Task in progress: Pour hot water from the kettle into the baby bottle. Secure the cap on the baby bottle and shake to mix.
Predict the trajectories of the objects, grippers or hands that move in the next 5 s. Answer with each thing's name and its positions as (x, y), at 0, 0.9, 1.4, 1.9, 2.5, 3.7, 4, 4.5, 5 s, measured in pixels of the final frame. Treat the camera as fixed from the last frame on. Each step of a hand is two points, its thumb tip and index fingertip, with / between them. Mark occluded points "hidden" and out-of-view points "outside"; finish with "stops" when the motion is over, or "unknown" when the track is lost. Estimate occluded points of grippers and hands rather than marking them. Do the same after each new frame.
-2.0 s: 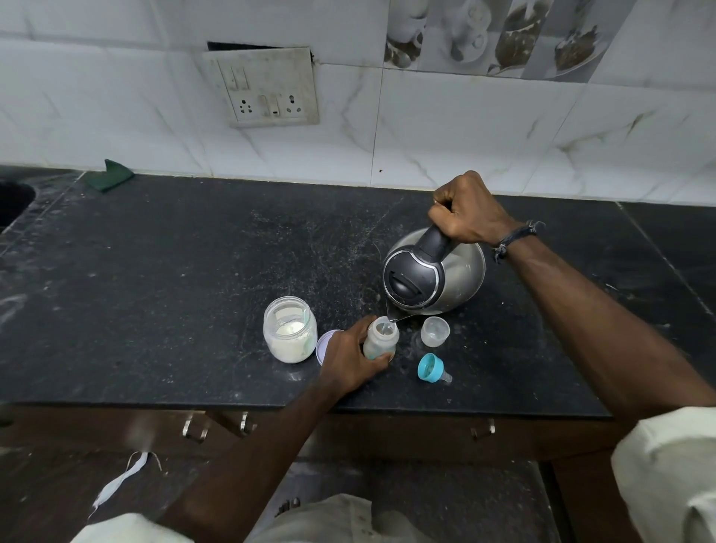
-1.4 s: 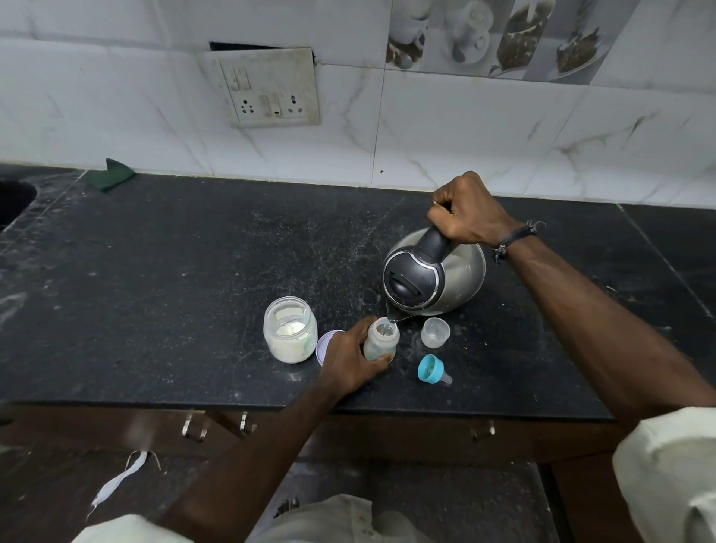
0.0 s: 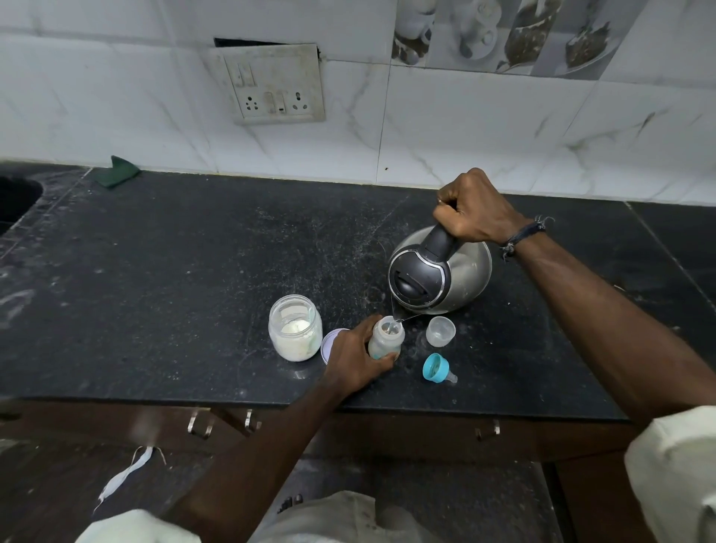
steel electric kettle with black handle: (440, 269) (434, 258) (389, 219) (364, 204) (359, 199) stops
blue bottle ring with nipple: (437, 368) (437, 368) (437, 368) (437, 368) (437, 368) (435, 366) (438, 368) (410, 326) (388, 328)
right hand: (442, 209)/(464, 214) (459, 188)/(474, 202) (443, 164)/(452, 179) (426, 165)/(420, 181) (422, 166)/(416, 180) (417, 366)/(440, 345) (425, 386)/(436, 355) (405, 346)/(413, 315) (402, 336)/(382, 315)

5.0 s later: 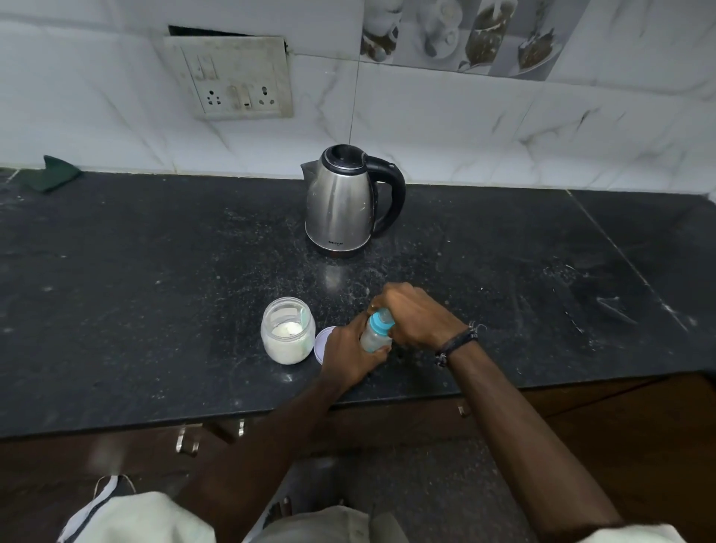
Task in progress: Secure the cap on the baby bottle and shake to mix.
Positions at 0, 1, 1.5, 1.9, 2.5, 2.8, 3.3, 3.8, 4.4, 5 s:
clear plastic bottle cap: hidden hidden hidden hidden hidden hidden (425, 319) (425, 305) (394, 305) (388, 318)
right hand: (398, 328)/(376, 310) (389, 324)/(380, 302) (375, 332)/(384, 300) (368, 325)/(397, 314) (371, 333)/(388, 307) (373, 322)/(400, 320) (408, 325)/(426, 300) (413, 320)/(421, 294) (397, 325)/(383, 288) (391, 335)/(382, 305)

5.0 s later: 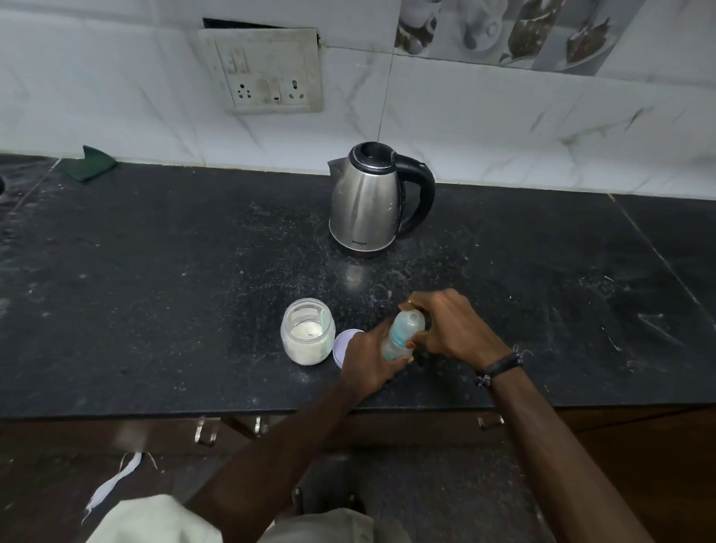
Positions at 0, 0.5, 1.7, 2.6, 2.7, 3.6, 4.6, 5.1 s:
clear baby bottle: (395, 346) (396, 346) (407, 338) (411, 338) (397, 323) (391, 330) (420, 329) (420, 323)
blue bottle ring with nipple: (404, 333) (403, 333) (410, 311) (412, 305) (420, 293) (410, 295) (422, 294) (430, 290)
clear plastic bottle cap: (409, 324) (409, 324) (413, 293) (412, 287) (430, 277) (419, 278) (423, 276) (435, 271)
left hand: (411, 357)/(403, 324) (419, 360)/(395, 312) (251, 336)/(241, 321) (251, 341)/(242, 326) stops
right hand: (413, 343)/(405, 312) (405, 348)/(403, 312) (389, 335)/(409, 310) (388, 319)/(411, 308) (388, 327)/(405, 314) (380, 329)/(401, 316) (398, 322)/(418, 309) (411, 319)/(425, 303)

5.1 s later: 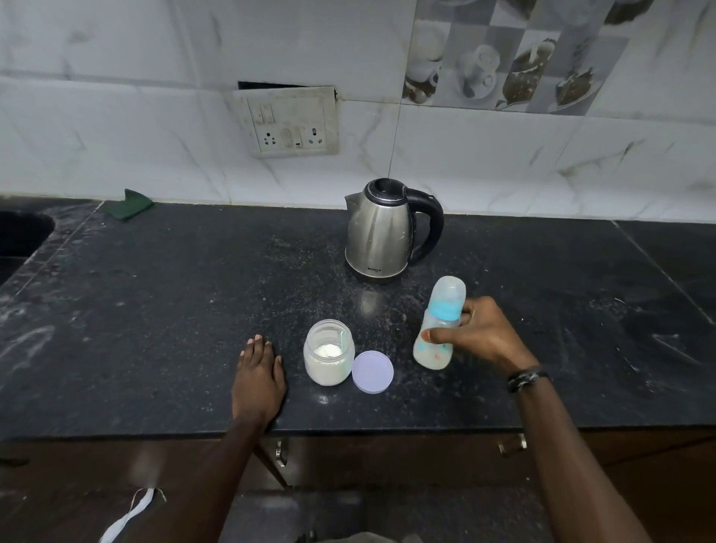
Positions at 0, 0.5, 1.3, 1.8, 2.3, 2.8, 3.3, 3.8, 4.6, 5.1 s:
clear baby bottle: (436, 341) (449, 359) (421, 344) (424, 351) (432, 348) (430, 343) (437, 348) (443, 346) (452, 349) (438, 356)
clear plastic bottle cap: (449, 291) (446, 303) (444, 295) (441, 302) (440, 298) (446, 291) (446, 293) (449, 290) (449, 297) (438, 302)
right hand: (428, 337)/(441, 322) (435, 355)/(444, 340) (415, 346)/(431, 333) (412, 349)/(433, 335) (419, 346)/(436, 329) (422, 344)/(436, 330) (430, 344)/(439, 329) (429, 335)/(444, 324) (433, 343)/(453, 327) (419, 349)/(439, 329)

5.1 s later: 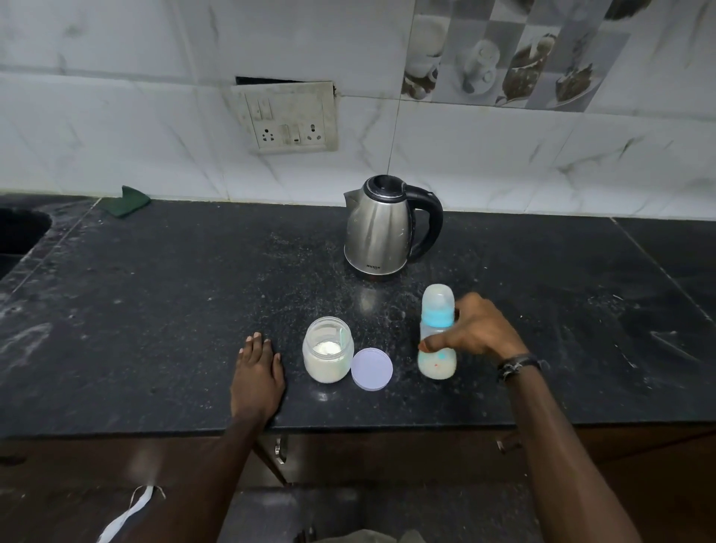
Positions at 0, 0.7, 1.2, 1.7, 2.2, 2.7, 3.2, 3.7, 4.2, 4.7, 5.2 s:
clear baby bottle: (437, 353) (427, 352) (421, 355) (420, 352) (414, 346) (416, 345) (433, 349) (442, 351) stops

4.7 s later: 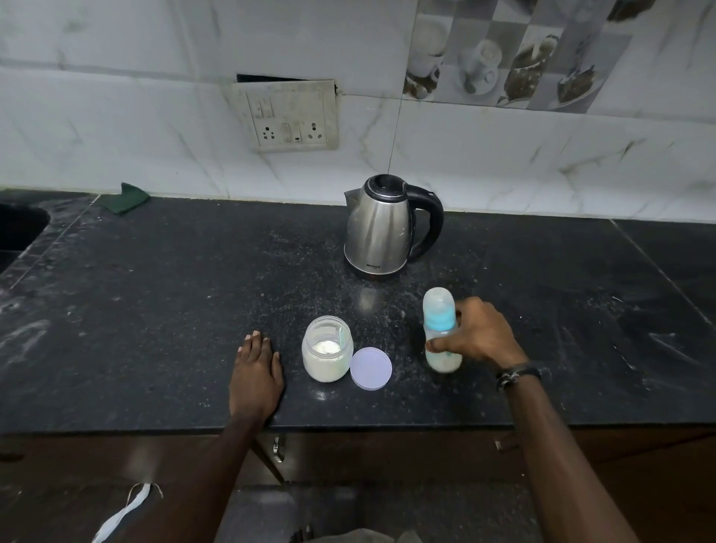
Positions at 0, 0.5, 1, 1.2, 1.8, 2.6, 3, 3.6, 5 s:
clear baby bottle: (443, 350) (440, 349) (442, 351) (440, 349) (426, 363) (429, 345) (440, 346) (433, 349) (437, 362)
clear plastic bottle cap: (439, 302) (437, 300) (437, 301) (440, 300) (431, 310) (449, 296) (445, 296) (442, 296) (427, 312)
right hand: (427, 349)/(441, 323) (423, 343)/(438, 321) (420, 340)/(440, 323) (421, 339)/(442, 326) (414, 358)/(429, 342) (417, 330)/(437, 328) (424, 336)/(445, 324) (421, 342)/(437, 329) (413, 349)/(435, 332)

